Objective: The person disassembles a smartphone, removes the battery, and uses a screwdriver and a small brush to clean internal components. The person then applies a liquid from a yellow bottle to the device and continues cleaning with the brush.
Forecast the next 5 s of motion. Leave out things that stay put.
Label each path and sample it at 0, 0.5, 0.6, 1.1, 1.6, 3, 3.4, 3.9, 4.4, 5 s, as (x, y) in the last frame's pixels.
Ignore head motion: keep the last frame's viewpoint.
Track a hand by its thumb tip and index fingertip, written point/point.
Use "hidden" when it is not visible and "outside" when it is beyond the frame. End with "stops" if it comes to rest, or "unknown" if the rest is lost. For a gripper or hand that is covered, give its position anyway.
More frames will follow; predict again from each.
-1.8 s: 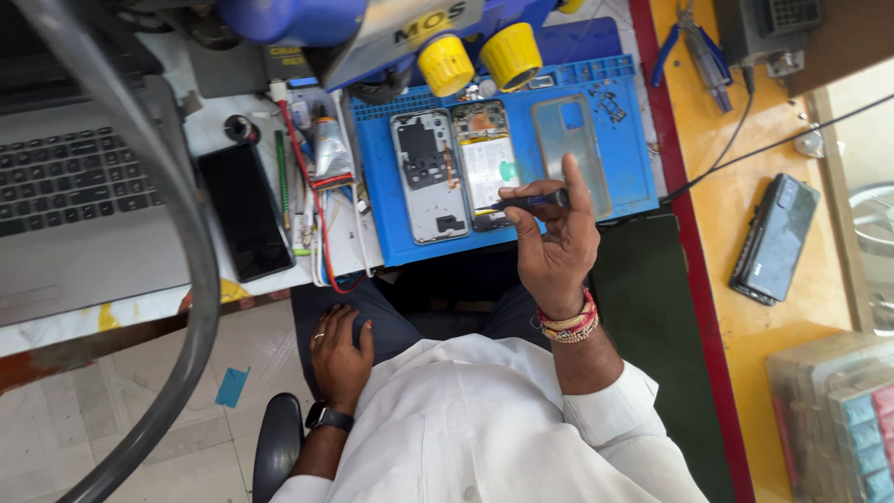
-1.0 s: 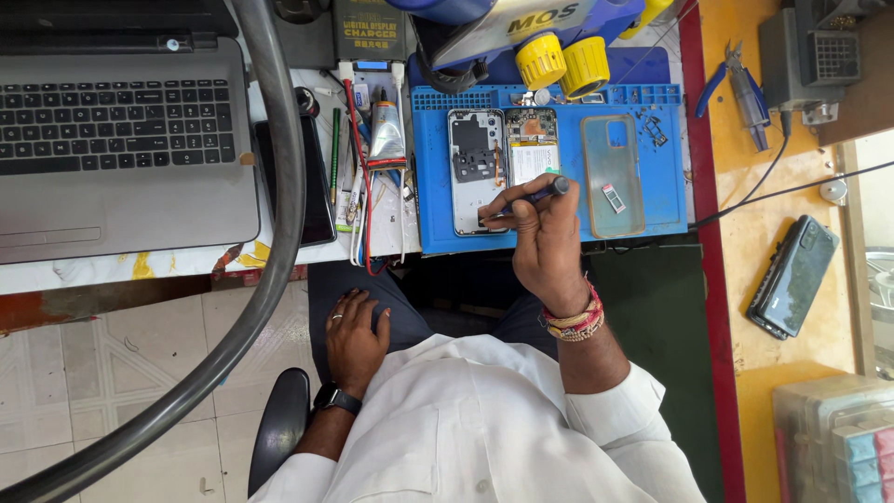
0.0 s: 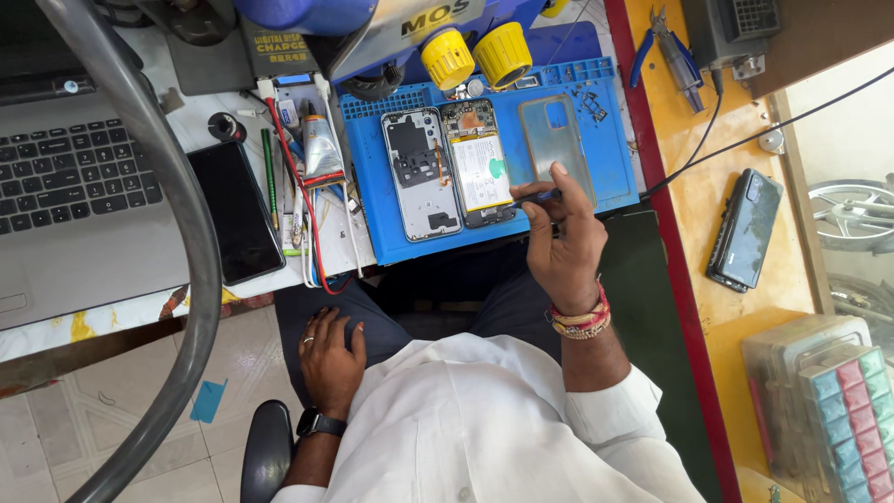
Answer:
dark precision screwdriver: (535, 197) (531, 195) (527, 198) (522, 198) (520, 190) (516, 194) (521, 183) (517, 192) (510, 199) (527, 189)
left hand: (358, 325)/(344, 317) (358, 324)/(345, 317) (358, 324)/(344, 318) (358, 324)/(344, 316) (357, 324)/(344, 316) (357, 322)/(343, 314) (353, 320)/(329, 307) stops
right hand: (530, 200)/(558, 163) (521, 197)/(544, 163) (515, 199)/(540, 167) (513, 198)/(524, 174) (514, 196)/(519, 166) (516, 182)/(519, 161) (516, 190)/(525, 154) (509, 193)/(515, 164) (497, 206)/(510, 174) (522, 197)/(556, 155)

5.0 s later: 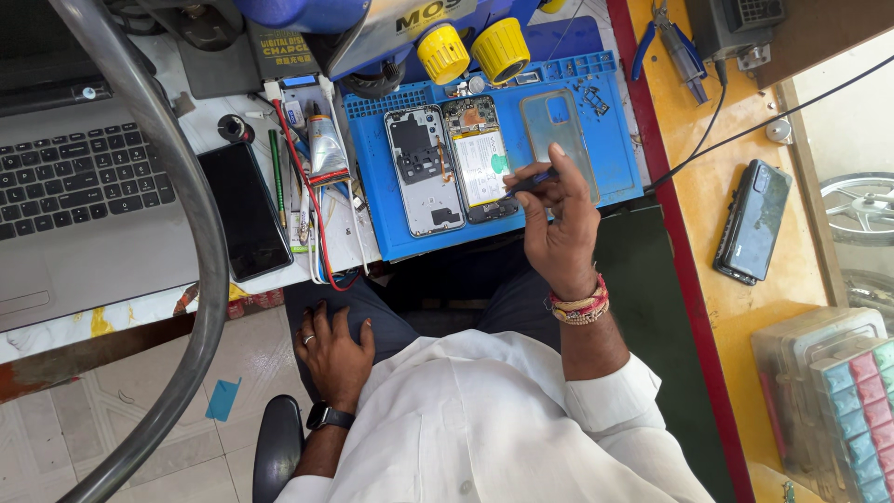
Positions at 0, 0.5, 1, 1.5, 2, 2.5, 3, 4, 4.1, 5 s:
dark precision screwdriver: (528, 182) (521, 182) (503, 201) (497, 191) (499, 193) (498, 194) (502, 185) (506, 185) (515, 181) (500, 186)
right hand: (523, 190)/(555, 146) (512, 191)/(541, 143) (500, 195)/(504, 176) (502, 187)/(491, 164) (494, 189)/(497, 163) (490, 199)/(496, 167) (497, 192)/(504, 154) (498, 192)/(513, 151) (507, 190)/(525, 148) (487, 197)/(517, 152)

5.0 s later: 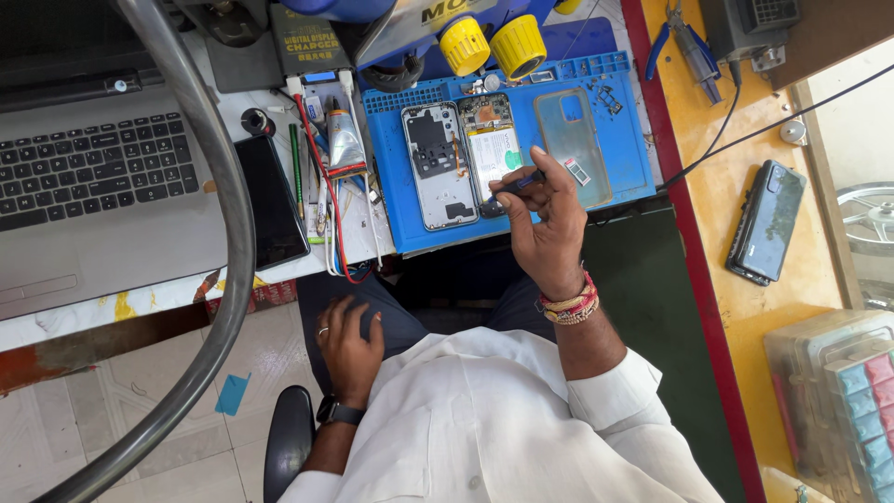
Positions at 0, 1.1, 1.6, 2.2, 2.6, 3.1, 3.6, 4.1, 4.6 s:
dark precision screwdriver: (518, 183) (575, 189) (561, 195) (540, 198) (538, 203) (528, 201) (532, 201) (532, 201) (548, 195)
left hand: (377, 315)/(366, 303) (503, 213)/(498, 205) (502, 209)/(491, 208) (450, 207)/(457, 192) (502, 258)/(496, 236) (509, 268)/(503, 223) (510, 263)/(502, 224) (509, 252)/(500, 223) (509, 219)/(502, 212)
right hand: (505, 194)/(537, 149) (557, 183)/(607, 142) (538, 189)/(574, 151) (537, 203)/(547, 176) (545, 193)/(543, 173) (535, 201)/(536, 173) (520, 208)/(537, 170) (529, 205)/(547, 166) (540, 199)/(578, 157)

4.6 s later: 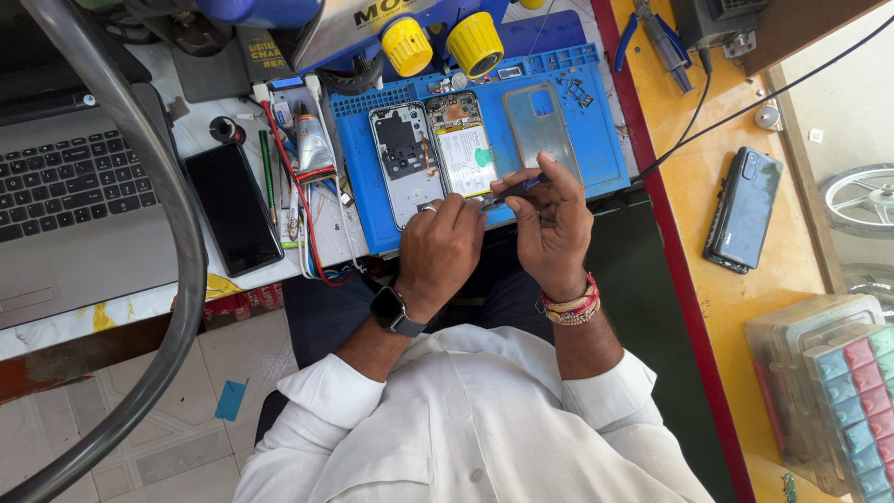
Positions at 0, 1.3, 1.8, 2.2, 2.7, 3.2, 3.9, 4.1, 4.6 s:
dark precision screwdriver: (514, 189) (492, 201) (491, 203) (493, 198) (488, 197) (489, 197) (492, 193) (494, 197) (506, 185)
left hand: (482, 216)/(474, 209) (477, 259)/(468, 240) (477, 262)/(468, 241) (479, 265)/(467, 243) (480, 271)/(468, 250) (481, 278)/(471, 255) (485, 283)/(473, 257) (486, 282)/(474, 256) (478, 250)/(465, 235)
right hand: (508, 194)/(540, 150) (483, 201)/(494, 176) (477, 206)/(497, 179) (490, 204)/(488, 173) (483, 202)/(483, 172) (482, 200)/(480, 176) (485, 199)/(487, 165) (482, 203)/(493, 166) (498, 189)/(523, 142)

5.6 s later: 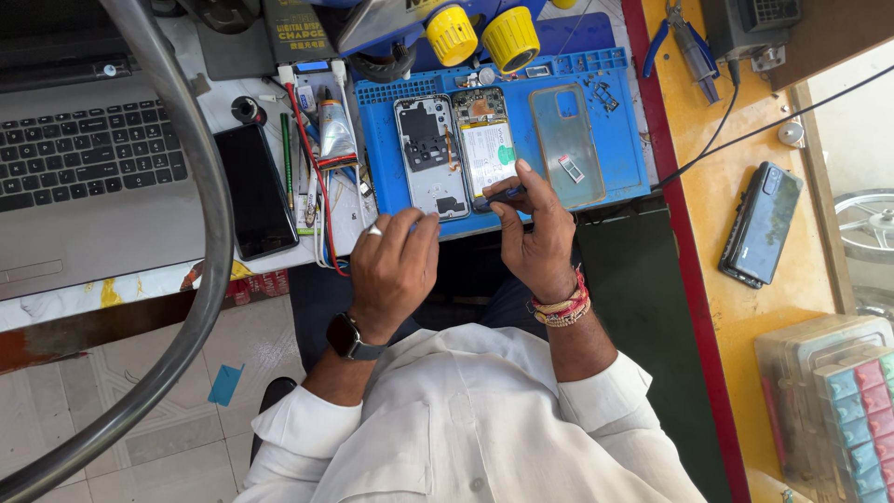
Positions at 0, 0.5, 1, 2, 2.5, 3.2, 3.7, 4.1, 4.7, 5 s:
dark precision screwdriver: (506, 194) (494, 194) (488, 201) (491, 196) (485, 196) (489, 196) (489, 196) (496, 190) (477, 192) (478, 187)
left hand: (436, 225)/(432, 215) (439, 323)/(436, 304) (390, 341)/(349, 309) (389, 337)/(351, 306) stops
right hand: (491, 195)/(518, 152) (491, 200)/(489, 173) (482, 203)/(490, 176) (490, 194)/(486, 167) (485, 198)/(483, 170) (485, 202)/(487, 168) (482, 200)/(492, 167) (493, 195)/(507, 157) (463, 196)/(473, 165) (468, 188)/(473, 179)

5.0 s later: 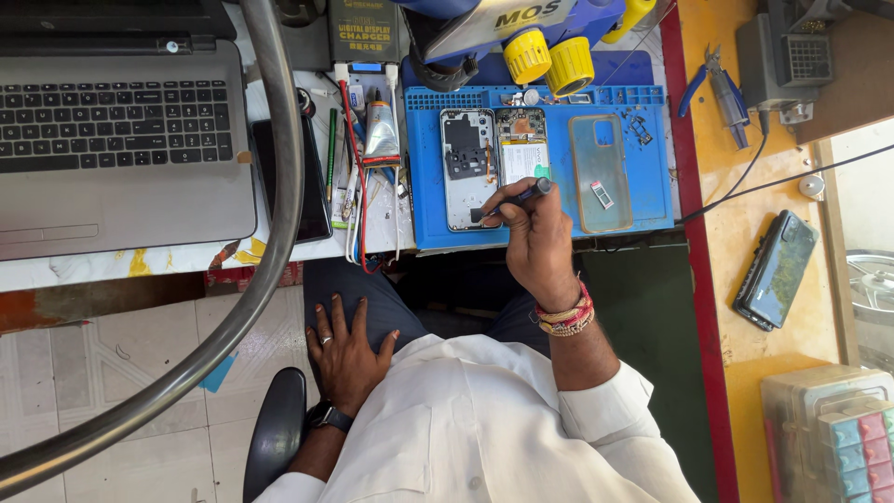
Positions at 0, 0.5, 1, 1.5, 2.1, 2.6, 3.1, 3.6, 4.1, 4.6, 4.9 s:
dark precision screwdriver: (517, 198) (559, 193) (545, 196) (537, 207) (534, 207) (530, 210) (528, 210) (533, 198) (530, 203) (540, 194) (540, 196)
right hand: (507, 198)/(513, 190) (542, 191)/(549, 184) (534, 201)/(571, 159) (521, 207)/(551, 175) (519, 203)/(530, 180) (527, 200)/(524, 179) (521, 210)/(528, 188) (531, 197)/(531, 173) (523, 200)/(529, 170) (528, 197)/(547, 159) (520, 204)/(542, 167)

